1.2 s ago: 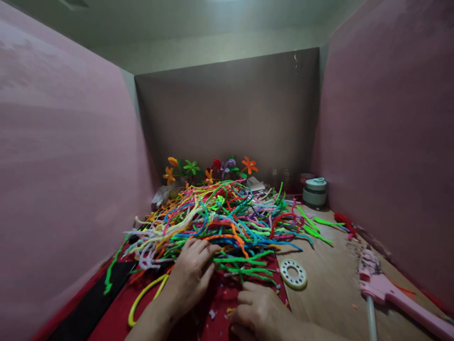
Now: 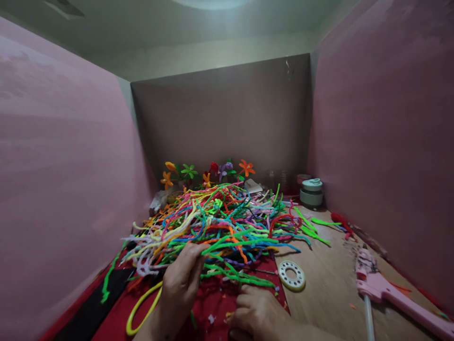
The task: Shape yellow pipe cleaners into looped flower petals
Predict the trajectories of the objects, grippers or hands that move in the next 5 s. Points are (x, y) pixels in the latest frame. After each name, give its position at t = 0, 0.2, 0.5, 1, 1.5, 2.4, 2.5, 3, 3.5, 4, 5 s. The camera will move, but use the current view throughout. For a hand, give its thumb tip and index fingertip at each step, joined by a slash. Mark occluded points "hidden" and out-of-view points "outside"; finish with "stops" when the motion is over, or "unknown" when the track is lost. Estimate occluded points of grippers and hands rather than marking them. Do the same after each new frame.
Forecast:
green pipe cleaners: (209, 249) (200, 246) (200, 249) (237, 272) (241, 273) (240, 284) (236, 277) (215, 258) (218, 265) stops
pale yellow pipe cleaner: (179, 231) (179, 231) (179, 231) (179, 231) (179, 231) (179, 231) (179, 231) (179, 231) (179, 231) (191, 215) (252, 232)
pale yellow pipe cleaner: (175, 236) (175, 236) (175, 236) (175, 236) (175, 236) (175, 236) (175, 236) (175, 236) (175, 236) (190, 218) (247, 233)
left hand: (204, 259)/(211, 250) (206, 252)/(206, 249) (209, 250)/(208, 258) (242, 279)/(244, 295) (246, 282)/(245, 302) (234, 303)/(220, 317) (227, 290)/(216, 304) (200, 262)/(211, 251) (197, 248)/(201, 246) (190, 221)/(188, 229) (240, 241)/(245, 240)
right hand: (231, 331)/(238, 331) (235, 329)/(236, 333) (233, 326)/(224, 316) (246, 262)/(242, 284) (243, 271)/(239, 275) (260, 245)/(254, 260) (259, 245)/(253, 261) (240, 277)/(237, 269) (246, 274)/(241, 280) (244, 282)/(237, 293) (250, 260)/(241, 246)

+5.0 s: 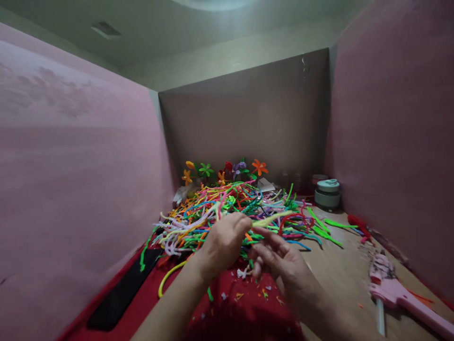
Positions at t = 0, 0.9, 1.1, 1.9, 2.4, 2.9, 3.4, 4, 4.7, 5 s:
pale yellow pipe cleaner: (259, 224) (261, 228) (255, 229) (250, 241) (246, 241) (269, 251) (301, 250) (288, 273) (294, 288) (301, 295)
pale yellow pipe cleaner: (254, 224) (251, 226) (245, 225) (235, 240) (225, 242) (230, 252) (235, 247) (252, 259) (273, 253) (272, 250)
left hand: (248, 231)/(253, 231) (184, 213)/(185, 208) (216, 225)/(215, 225) (213, 229)/(214, 225) (217, 234)/(217, 232) (246, 257)/(247, 249) (225, 248)/(222, 239) (244, 265)/(249, 260) (282, 257)/(286, 255) (284, 255)/(287, 269)
right hand: (256, 247)/(249, 235) (284, 219)/(275, 224) (282, 226)/(276, 227) (279, 234)/(275, 236) (273, 240)/(272, 240) (271, 246)/(270, 246) (301, 247)/(301, 242) (265, 243)/(265, 247) (272, 240)/(266, 242) (273, 241)/(265, 244)

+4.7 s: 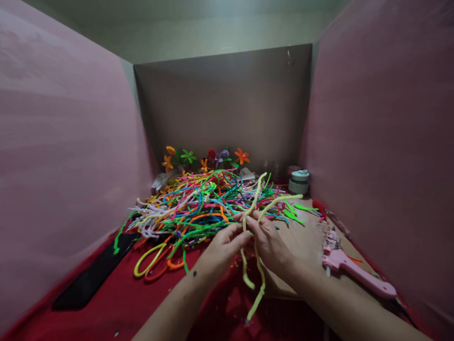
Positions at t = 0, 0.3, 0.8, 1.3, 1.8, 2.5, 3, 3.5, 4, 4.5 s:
pale yellow pipe cleaner: (258, 254) (264, 261) (253, 247) (240, 224) (223, 232) (208, 240) (201, 238) stops
pale yellow pipe cleaner: (245, 229) (243, 228) (248, 226) (245, 225) (229, 228) (221, 232) (217, 233) stops
left hand: (251, 232)/(256, 231) (254, 231)/(255, 243) (257, 236)/(249, 246) (244, 228)/(239, 238) (205, 232)/(203, 239) (199, 235)/(202, 235) (200, 177)/(201, 176) (197, 182)/(195, 180) (196, 174)/(195, 177) (196, 171)/(195, 173)
right hand: (244, 218)/(239, 220) (246, 220)/(239, 223) (252, 211)/(245, 221) (251, 211)/(247, 219) (246, 224)/(244, 223) (232, 252)/(221, 247) (232, 251)/(223, 253) (232, 254)/(224, 253) stops

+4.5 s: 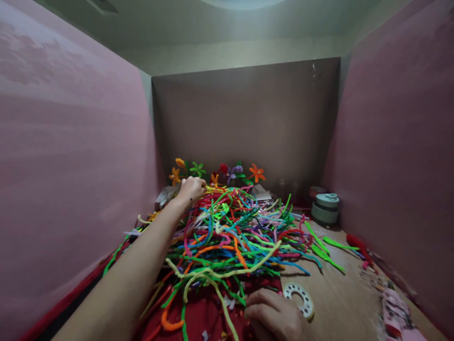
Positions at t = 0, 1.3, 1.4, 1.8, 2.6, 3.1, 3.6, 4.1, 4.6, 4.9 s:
bright yellow pipe cleaner: (211, 189) (196, 205) (195, 208) (168, 182) (235, 229) (253, 254) (263, 275) (262, 277) (266, 244) (263, 257)
left hand: (207, 188)/(206, 190) (189, 206)/(190, 210) (187, 210)/(186, 214) (157, 194)/(160, 199) (218, 236)/(214, 250) (218, 271)/(222, 268) (237, 300)/(248, 261) (242, 256)/(250, 252) (274, 244)/(275, 256) (268, 244)/(268, 244)
right hand: (252, 320)/(243, 320) (216, 205)/(213, 201) (216, 206)/(214, 199) (221, 210)/(220, 210) (247, 236)/(245, 219) (279, 228)/(272, 226) (298, 236)/(286, 234) (300, 239)/(280, 235) (272, 268)/(266, 288) (265, 274)/(265, 298)

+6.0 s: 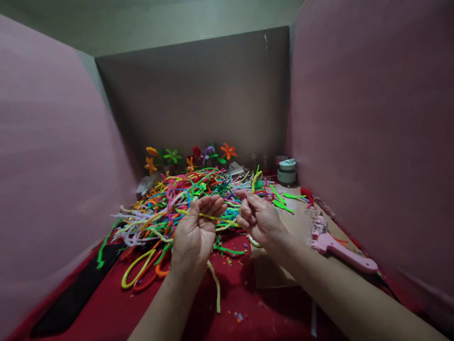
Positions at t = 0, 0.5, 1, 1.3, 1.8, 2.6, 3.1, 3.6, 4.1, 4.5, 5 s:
bright yellow pipe cleaner: (220, 221) (228, 228) (235, 237) (229, 235) (227, 203) (217, 216) (222, 215) (217, 220) (226, 189) (216, 198) (219, 201)
left hand: (196, 200)/(209, 198) (180, 217)/(199, 216) (185, 226)/(203, 231) (187, 208)/(199, 207) (242, 210)/(241, 213) (228, 200)/(220, 206) (209, 191)/(205, 200) (204, 184)/(203, 189) (214, 197)/(214, 195) (232, 204)/(230, 213) (231, 209)/(231, 217)
right hand: (246, 190)/(239, 192) (257, 184)/(253, 182) (263, 184)/(257, 183) (259, 183)/(242, 182) (231, 212)/(239, 225) (231, 217)/(234, 228) (226, 237)/(218, 234) (220, 244)/(228, 256) (232, 211)/(237, 219) (237, 215)/(231, 227) (232, 230)/(233, 230)

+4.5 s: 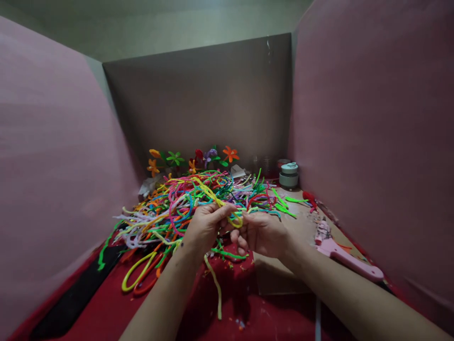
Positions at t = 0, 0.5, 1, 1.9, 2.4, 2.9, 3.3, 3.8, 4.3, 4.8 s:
bright yellow pipe cleaner: (219, 202) (222, 205) (222, 208) (222, 212) (225, 212) (227, 212) (231, 212) (230, 217) (222, 245) (216, 233)
left hand: (236, 208)/(233, 216) (234, 213)/(234, 220) (237, 216)/(237, 223) (235, 214)/(229, 225) (234, 213)/(226, 223) (237, 215)/(228, 228) (236, 221)/(239, 220) (234, 228)/(238, 233) (236, 229)/(227, 236) (237, 230)/(239, 229)
right hand: (240, 219)/(234, 231) (234, 234)/(235, 234) (233, 227)/(234, 238) (234, 226)/(236, 238) (234, 232)/(238, 238) (239, 231)/(243, 234) (241, 227)/(243, 230) (239, 230)/(240, 235) (245, 236)/(237, 237) (242, 227)/(240, 235)

